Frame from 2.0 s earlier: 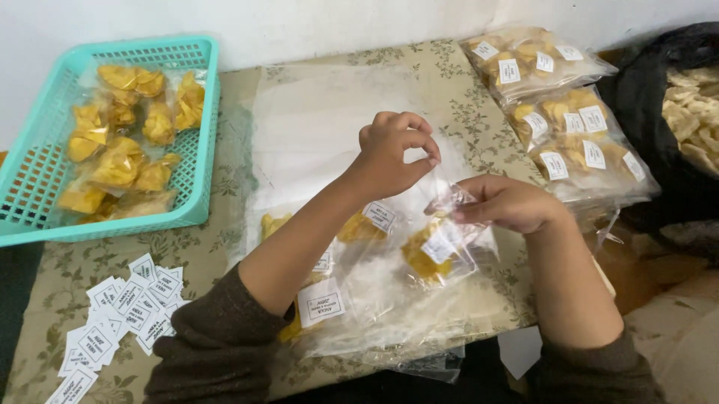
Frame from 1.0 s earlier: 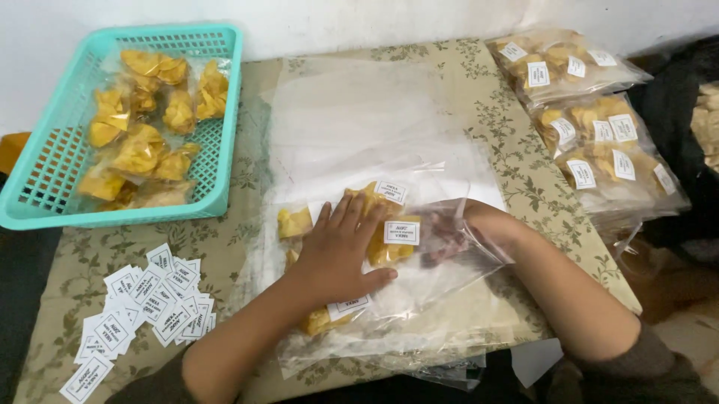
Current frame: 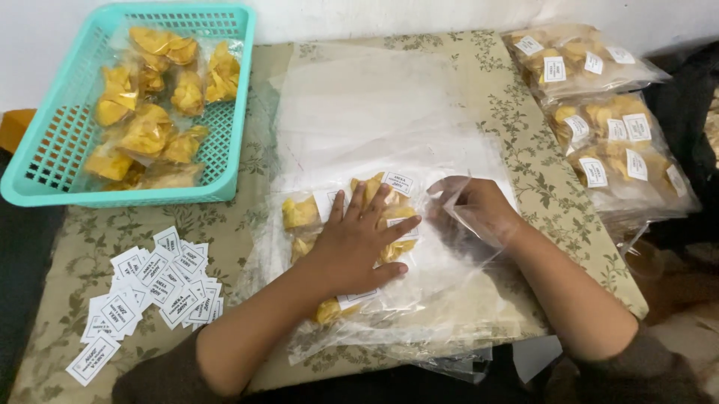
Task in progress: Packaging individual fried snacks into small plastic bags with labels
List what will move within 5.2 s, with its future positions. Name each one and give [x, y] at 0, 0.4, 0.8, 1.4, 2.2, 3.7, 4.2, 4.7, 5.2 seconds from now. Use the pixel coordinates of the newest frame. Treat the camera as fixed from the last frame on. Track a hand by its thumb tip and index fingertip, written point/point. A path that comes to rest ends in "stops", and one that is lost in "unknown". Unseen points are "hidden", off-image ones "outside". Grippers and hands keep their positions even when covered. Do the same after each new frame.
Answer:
small clear packet of yellow snacks: [146, 131] [146, 131] [146, 131] [146, 131] [161, 127] [344, 192] [346, 205] [350, 239] [362, 250]
left hand: [404, 270]/[415, 216] [406, 256]/[411, 202] [147, 190]/[146, 196] [176, 256]/[163, 244] [182, 249]/[177, 219] [353, 246]/[319, 174] [361, 247]/[318, 172] [371, 268]/[349, 257] [373, 258]/[378, 238]
right hand: [434, 215]/[426, 197] [521, 136]/[513, 140] [430, 292]/[409, 268] [378, 279]/[362, 243] [184, 160]/[192, 140] [358, 156]/[360, 158] [362, 152]/[355, 158] [387, 161]/[386, 159] [404, 135]/[404, 132]

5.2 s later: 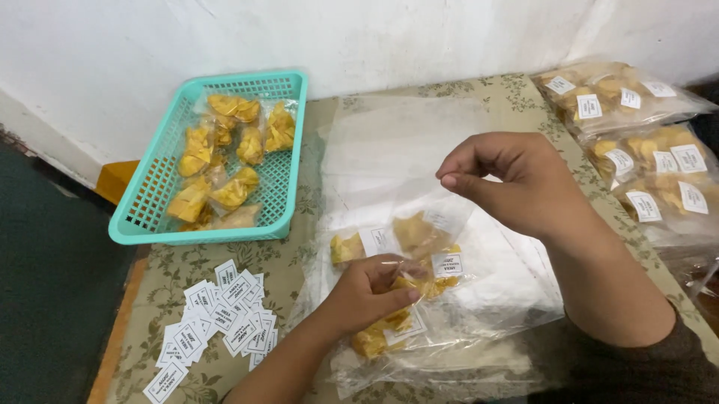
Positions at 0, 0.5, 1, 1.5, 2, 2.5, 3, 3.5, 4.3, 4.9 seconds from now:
small clear packet of yellow snacks: [407, 283] [392, 290] [393, 303] [401, 365] [386, 385] [373, 328] [395, 290] [393, 286] [390, 288] [390, 296]
white printed paper label: hidden hidden hidden hidden [237, 275] [349, 221] [469, 148] [471, 210] [503, 160] [488, 207]
left hand: [417, 291]/[420, 272] [411, 291]/[402, 285] [408, 322]/[417, 299] [405, 394]/[432, 376] outside [376, 355]/[413, 325] [410, 309]/[416, 290] [410, 306]/[411, 288] [408, 310]/[408, 288] [408, 321]/[410, 296]
right hand: [443, 178]/[443, 175] [451, 163]/[454, 166] [449, 192]/[419, 120] [348, 215]/[337, 210] [236, 283]/[239, 266] [360, 206]/[354, 204] [487, 142]/[492, 128] [476, 220]/[458, 184] [533, 159]/[527, 161] [508, 205]/[531, 205]

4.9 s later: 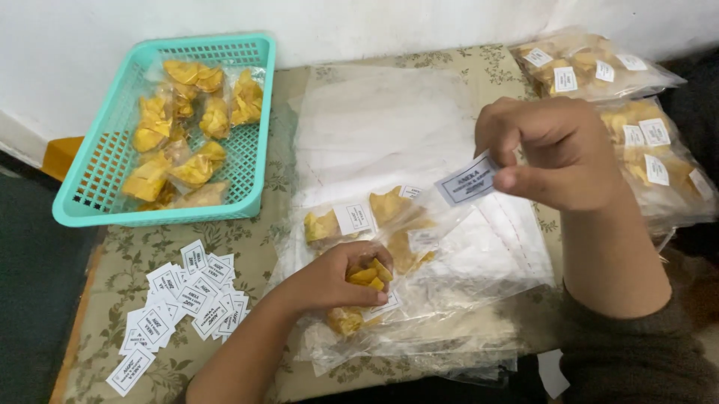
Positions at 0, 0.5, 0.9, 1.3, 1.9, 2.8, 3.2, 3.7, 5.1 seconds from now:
small clear packet of yellow snacks: [368, 275] [365, 275] [367, 286] [364, 283] [365, 269] [369, 252] [358, 223] [340, 207] [337, 203]
white printed paper label: [470, 181] [449, 168] [468, 173] [444, 201] [426, 189] [423, 198] [411, 175] [401, 180] [373, 187]
left hand: [387, 300]/[389, 275] [382, 293]/[383, 270] [382, 307]/[387, 288] [380, 302]/[387, 281] [381, 286]/[383, 264] [380, 270]/[380, 237] [367, 234]/[354, 214] [335, 209]/[328, 193] [347, 219]/[328, 189]
right hand: [490, 178]/[513, 178] [552, 137]/[475, 156] [572, 161]/[478, 168] [549, 136]/[459, 192] [446, 201]/[436, 197] [436, 182]/[431, 191] [423, 180]/[418, 164] [416, 184]/[410, 161] [386, 175]/[384, 171]

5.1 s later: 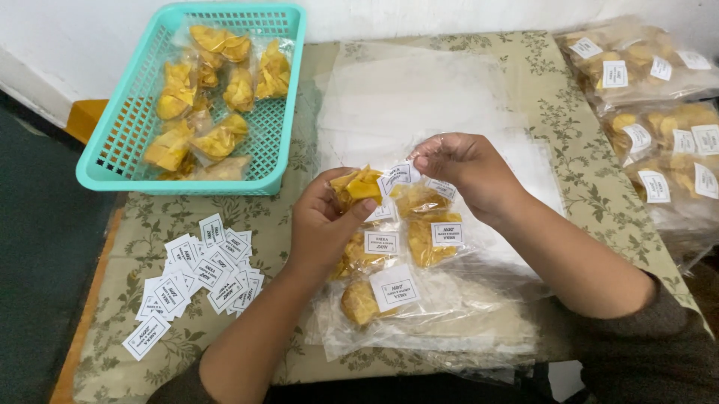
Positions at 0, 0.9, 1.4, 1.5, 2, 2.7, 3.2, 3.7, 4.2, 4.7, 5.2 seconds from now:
small clear packet of yellow snacks: [362, 189] [366, 198] [380, 208] [388, 209] [400, 233] [390, 219] [393, 228] [369, 232] [380, 234] [398, 197] [382, 189]
white printed paper label: [401, 175] [395, 179] [391, 200] [398, 203] [416, 220] [397, 206] [394, 229] [367, 226] [383, 225] [404, 182] [402, 175]
left hand: [371, 206]/[353, 173] [381, 216]/[365, 185] [389, 232]/[383, 188] [389, 229]/[388, 189] [390, 227]/[401, 203] [374, 207]/[390, 188] [357, 194]/[372, 193] [342, 192]/[327, 165] [355, 197]/[337, 160] [382, 214]/[362, 174] [378, 203]/[369, 198]
right hand: [415, 163]/[413, 158] [415, 165]/[410, 151] [415, 184]/[409, 173] [420, 188]/[413, 175] [509, 109]/[514, 117] [433, 149]/[420, 157] [411, 172]/[412, 182] [419, 168]/[425, 123] [394, 208]/[379, 201] [423, 158]/[415, 162] [401, 190]/[403, 168]

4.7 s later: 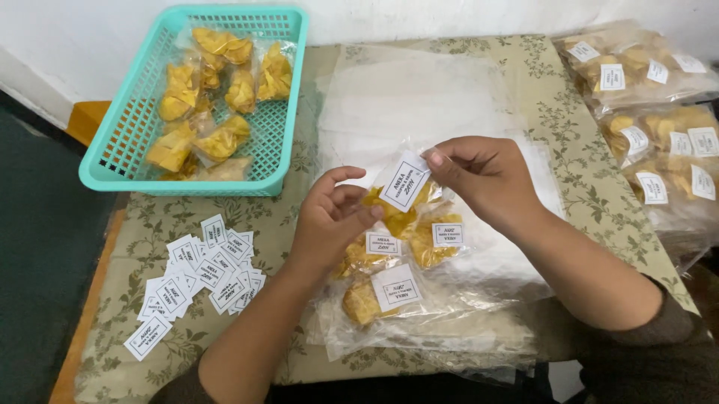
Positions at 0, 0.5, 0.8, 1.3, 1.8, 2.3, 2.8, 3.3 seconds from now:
small clear packet of yellow snacks: [398, 199] [383, 191] [393, 194] [461, 163] [582, 139] [601, 155] [490, 260] [472, 277]
white printed paper label: [404, 184] [403, 177] [417, 187] [492, 156] [605, 146] [632, 160] [502, 249] [487, 267]
left hand: [382, 215]/[362, 176] [379, 204]/[369, 200] [390, 198]/[378, 203] [378, 201]/[365, 214] [526, 205]/[533, 195] [530, 176]/[529, 173] [551, 171]/[554, 165] [455, 286]/[457, 224]
right hand: [423, 160]/[415, 164] [401, 191]/[403, 170] [406, 188]/[389, 166] [479, 162]/[473, 141] [617, 151]/[606, 149] [641, 156]/[640, 156] [514, 240]/[505, 234] [500, 262]/[488, 244]

